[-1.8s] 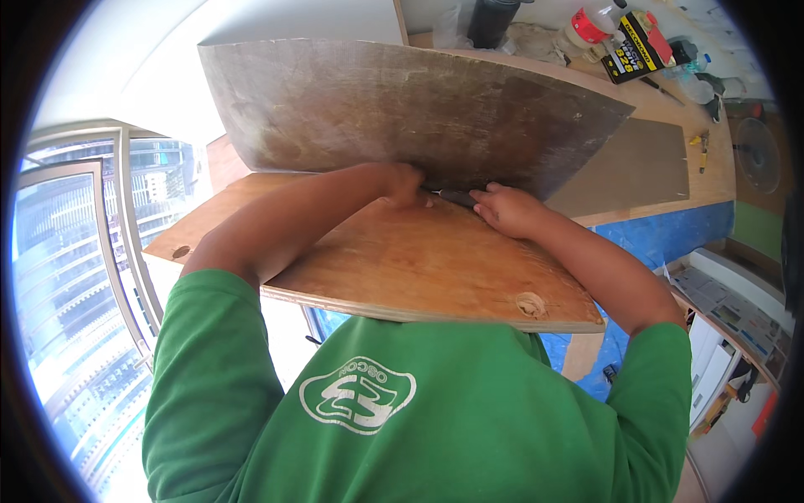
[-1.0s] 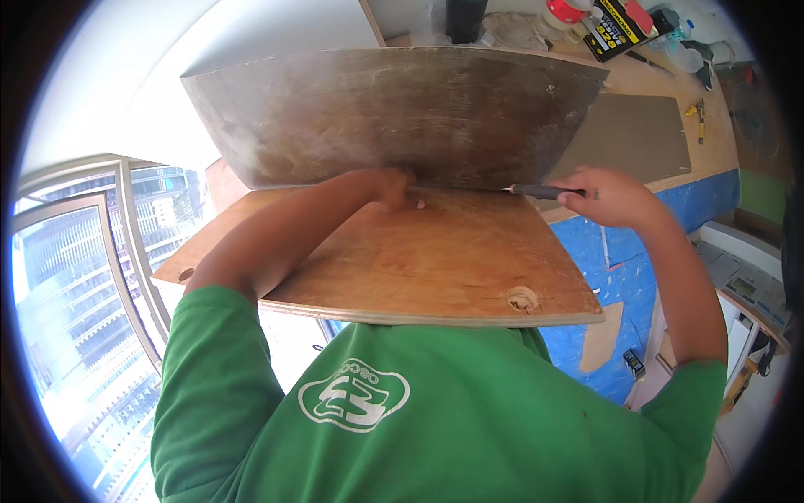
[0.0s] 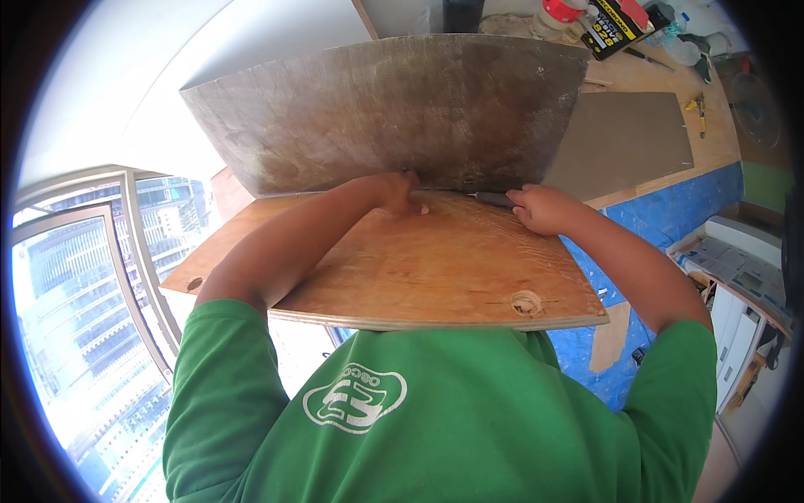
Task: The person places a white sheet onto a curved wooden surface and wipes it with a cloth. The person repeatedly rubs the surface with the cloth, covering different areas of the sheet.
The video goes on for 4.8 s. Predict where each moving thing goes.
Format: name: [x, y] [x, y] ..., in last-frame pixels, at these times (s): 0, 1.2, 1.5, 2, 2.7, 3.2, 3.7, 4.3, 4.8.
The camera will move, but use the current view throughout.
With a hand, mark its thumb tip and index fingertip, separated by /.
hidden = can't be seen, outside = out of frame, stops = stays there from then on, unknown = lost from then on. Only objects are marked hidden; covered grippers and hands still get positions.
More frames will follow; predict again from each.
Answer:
white laminate sheet with brown back: [392, 111] [387, 103] [384, 101] [380, 98] [368, 100] [368, 100] [368, 100] [368, 100] [370, 106]
plywood panel with two hinge holes: [400, 258] [399, 259] [398, 255] [398, 253] [383, 254] [362, 253] [363, 248] [395, 242] [398, 251]
black and orange utility knife: [498, 199] [484, 188] [547, 193] [544, 191] [500, 188] [387, 183] [493, 184] [573, 148] [558, 148]
left hand: [424, 213]/[415, 179] [423, 211]/[414, 168] [423, 211]/[414, 167] [421, 208]/[411, 176] [333, 323]/[363, 275] [351, 313]/[370, 274] [345, 310]/[368, 272] [330, 294]/[352, 254] [305, 294]/[318, 258]
right hand: [518, 211]/[516, 204] [499, 195]/[495, 188] [559, 200]/[553, 190] [554, 200]/[547, 187] [524, 198]/[514, 188] [422, 179]/[427, 177] [526, 185]/[518, 176] [566, 164]/[578, 148] [513, 152]/[513, 152]

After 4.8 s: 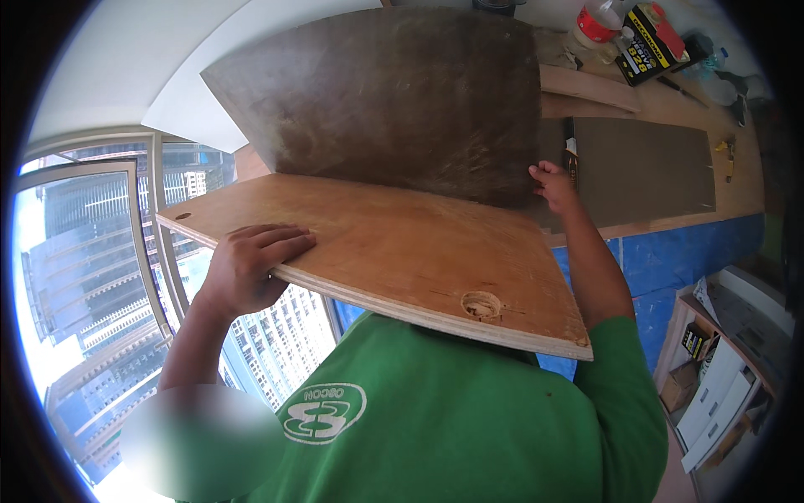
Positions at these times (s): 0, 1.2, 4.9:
white laminate sheet with brown back: [392, 103] [328, 128] [192, 169]
plywood panel with two hinge holes: [383, 245] [337, 286] [367, 211]
left hand: [291, 271]/[307, 240] [248, 293]/[263, 268] [408, 277]/[396, 238]
right hand: [529, 167]/[529, 167] [504, 90]/[510, 80] unknown

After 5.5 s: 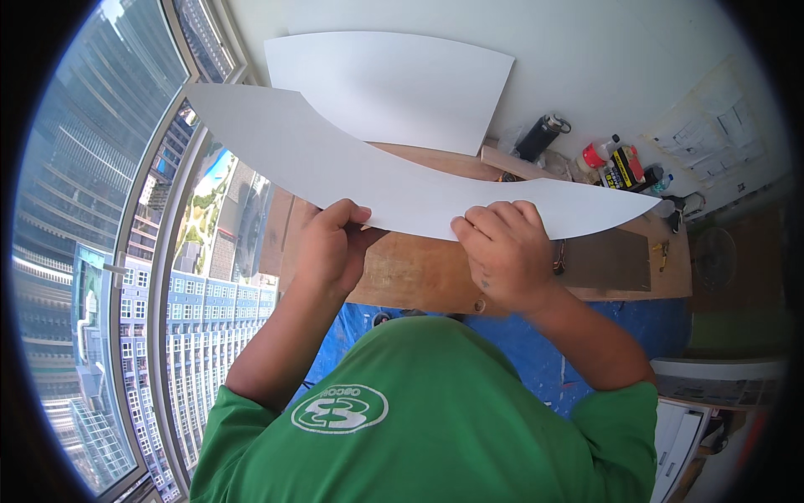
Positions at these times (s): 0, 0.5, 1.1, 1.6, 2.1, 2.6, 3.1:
white laminate sheet with brown back: [408, 191] [372, 182] [367, 174] [351, 196] [384, 246] [395, 236] [401, 205]
left hand: [359, 200]/[360, 181] [295, 260]/[302, 237] [278, 277]/[278, 243] [279, 294]/[285, 263] [376, 357]/[367, 313] [402, 349]/[395, 304] [376, 286]/[373, 253]
right hand: [477, 243]/[460, 224] [579, 214]/[580, 209] [544, 219]/[539, 215] [502, 208]/[500, 203] [502, 234]/[498, 233] [505, 229]/[503, 228] [493, 232]/[492, 234]

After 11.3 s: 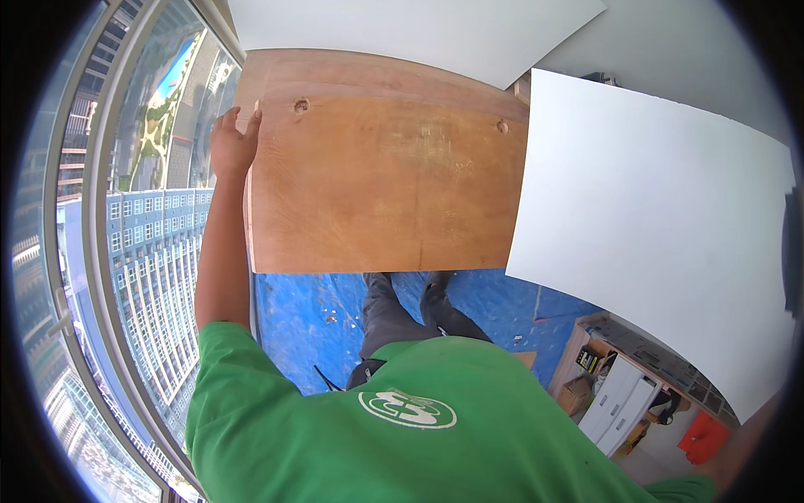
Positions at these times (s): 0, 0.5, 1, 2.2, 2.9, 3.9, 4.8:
white laminate sheet with brown back: hidden hidden [681, 179] [701, 275] outside [470, 243] [404, 206]
plywood panel with two hinge holes: [389, 186] [253, 206] stops
left hand: [263, 114]/[246, 115] [447, 355]/[463, 329] unknown

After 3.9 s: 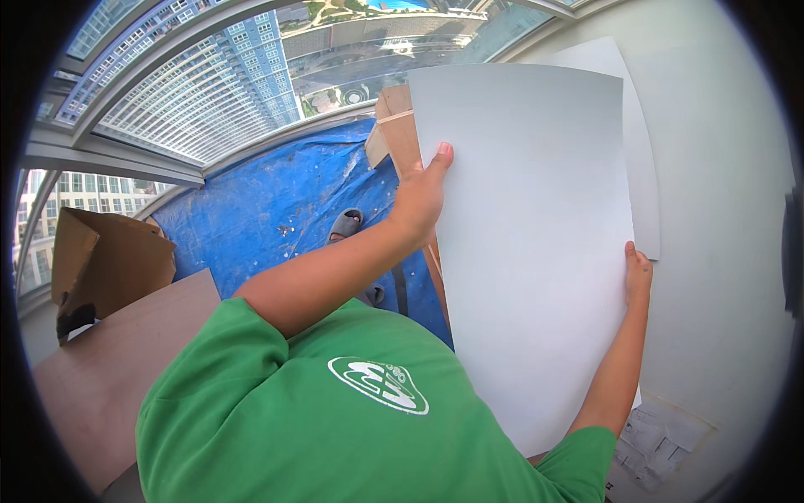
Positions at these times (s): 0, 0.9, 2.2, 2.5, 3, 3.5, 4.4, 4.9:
white laminate sheet with brown back: [534, 251] [505, 212] [497, 206] [496, 205] stops
left hand: [444, 147]/[455, 155] [395, 147]/[395, 153] [389, 141]/[386, 143] [388, 141]/[384, 143] stops
right hand: [630, 241]/[628, 264] [594, 191]/[602, 192] [577, 190]/[583, 193] stops

